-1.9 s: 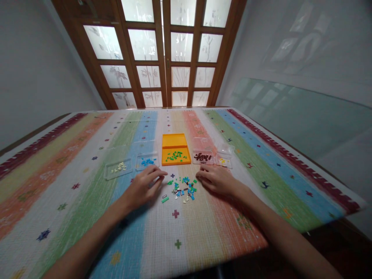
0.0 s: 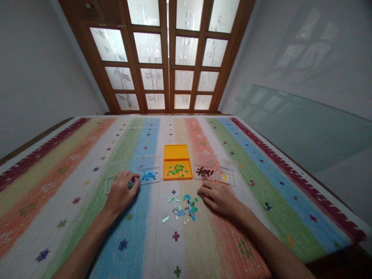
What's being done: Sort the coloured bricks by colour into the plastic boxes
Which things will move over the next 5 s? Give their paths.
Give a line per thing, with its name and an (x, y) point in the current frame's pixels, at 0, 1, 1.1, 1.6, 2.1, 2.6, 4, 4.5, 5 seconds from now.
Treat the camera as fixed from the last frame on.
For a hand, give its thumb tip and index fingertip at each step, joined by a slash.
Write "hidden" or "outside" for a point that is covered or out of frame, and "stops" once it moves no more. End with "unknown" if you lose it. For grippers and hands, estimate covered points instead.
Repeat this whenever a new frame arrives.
small green brick: (171, 200) (172, 199) (172, 200) (174, 183) (176, 167) hidden hidden hidden hidden
left hand: (137, 178)/(139, 179) (154, 194)/(152, 204) (155, 194)/(151, 205) (155, 193)/(151, 204) (157, 193)/(153, 204) (157, 193)/(152, 205) stops
right hand: (204, 195)/(200, 197) (170, 205)/(170, 200) (170, 204)/(171, 202) (177, 199)/(172, 199) (178, 171)/(175, 170) (172, 165)/(171, 164) (202, 203)/(197, 198) (199, 204)/(194, 199) (199, 204)/(193, 199)

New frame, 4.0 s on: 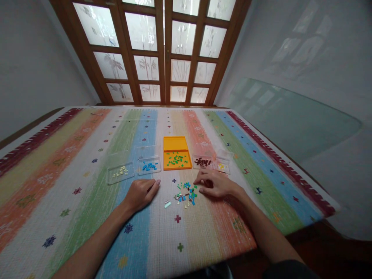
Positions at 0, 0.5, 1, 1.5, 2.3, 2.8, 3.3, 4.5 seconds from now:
small dark brown brick: (189, 188) (189, 188) (189, 188) (189, 188) (185, 192) (183, 194) (204, 162) hidden
right hand: (200, 190)/(195, 186) (198, 191)/(193, 187) (197, 191)/(192, 186) (190, 190)/(186, 191) (187, 195)/(185, 196) (187, 196)/(183, 197) (205, 163)/(203, 162) (208, 164)/(201, 164)

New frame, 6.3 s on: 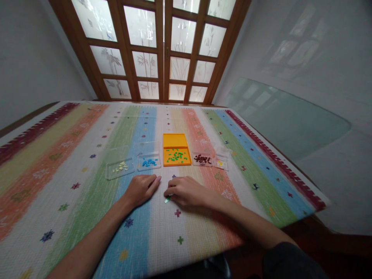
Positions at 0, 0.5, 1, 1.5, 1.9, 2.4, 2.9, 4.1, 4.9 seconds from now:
small dark brown brick: (171, 196) (167, 195) hidden hidden hidden hidden (167, 186) (195, 158) hidden
right hand: (172, 198)/(167, 199) (173, 196)/(170, 199) (173, 195)/(170, 196) (168, 196)/(166, 198) (168, 200)/(166, 201) (163, 196)/(161, 196) (170, 189)/(169, 189) (197, 161)/(192, 161) (198, 157)/(194, 156)

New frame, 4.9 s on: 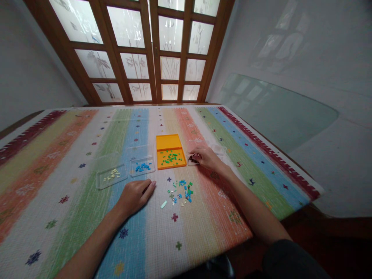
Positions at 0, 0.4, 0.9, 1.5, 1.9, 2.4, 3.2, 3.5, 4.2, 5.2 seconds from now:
small dark brown brick: (188, 188) (188, 188) (188, 188) (188, 187) (188, 187) (202, 159) (196, 161) hidden hidden hidden
left hand: (154, 184)/(149, 194) (154, 184)/(149, 193) (154, 184)/(149, 193) (154, 184)/(149, 194) (154, 184)/(149, 194) (154, 185)/(150, 193) (155, 185)/(150, 194) (155, 186)/(150, 195) (174, 207)/(171, 205) (184, 208)/(188, 202)
right hand: (193, 157)/(189, 156) (200, 150)/(195, 150) (192, 188)/(187, 190) (192, 189)/(187, 191) (191, 189)/(189, 191) (203, 159)/(199, 160) (198, 162)/(194, 164) (192, 177)/(186, 178) (192, 181)/(187, 184) (191, 179)/(188, 182)

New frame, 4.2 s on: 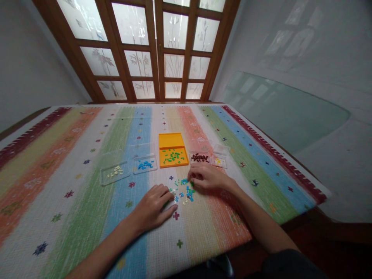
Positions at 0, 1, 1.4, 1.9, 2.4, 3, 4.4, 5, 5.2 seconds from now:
left hand: (175, 206)/(172, 204) (186, 207)/(190, 201) (186, 204)/(187, 202) (187, 201)/(189, 201) (184, 199)/(186, 202) (179, 197)/(182, 201) (186, 207)/(185, 202) (184, 202)/(187, 206) (185, 202)/(186, 206)

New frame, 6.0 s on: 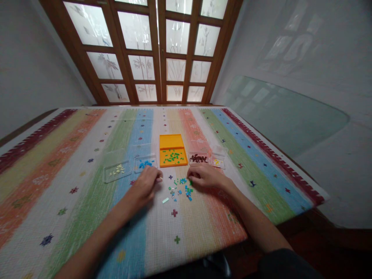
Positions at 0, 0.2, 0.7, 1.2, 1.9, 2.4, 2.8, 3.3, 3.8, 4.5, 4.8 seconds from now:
small pale yellow brick: (160, 177) (123, 163) (123, 165) hidden hidden hidden hidden hidden hidden hidden hidden
left hand: (157, 179)/(160, 183) (127, 164)/(126, 166) (123, 165)/(124, 167) (123, 166)/(127, 164) (120, 166)/(125, 164) (122, 167)/(124, 164) (127, 167)/(128, 166) (124, 165)/(126, 164) (125, 166)/(127, 164) (124, 166)/(126, 164) (121, 162)/(124, 162)

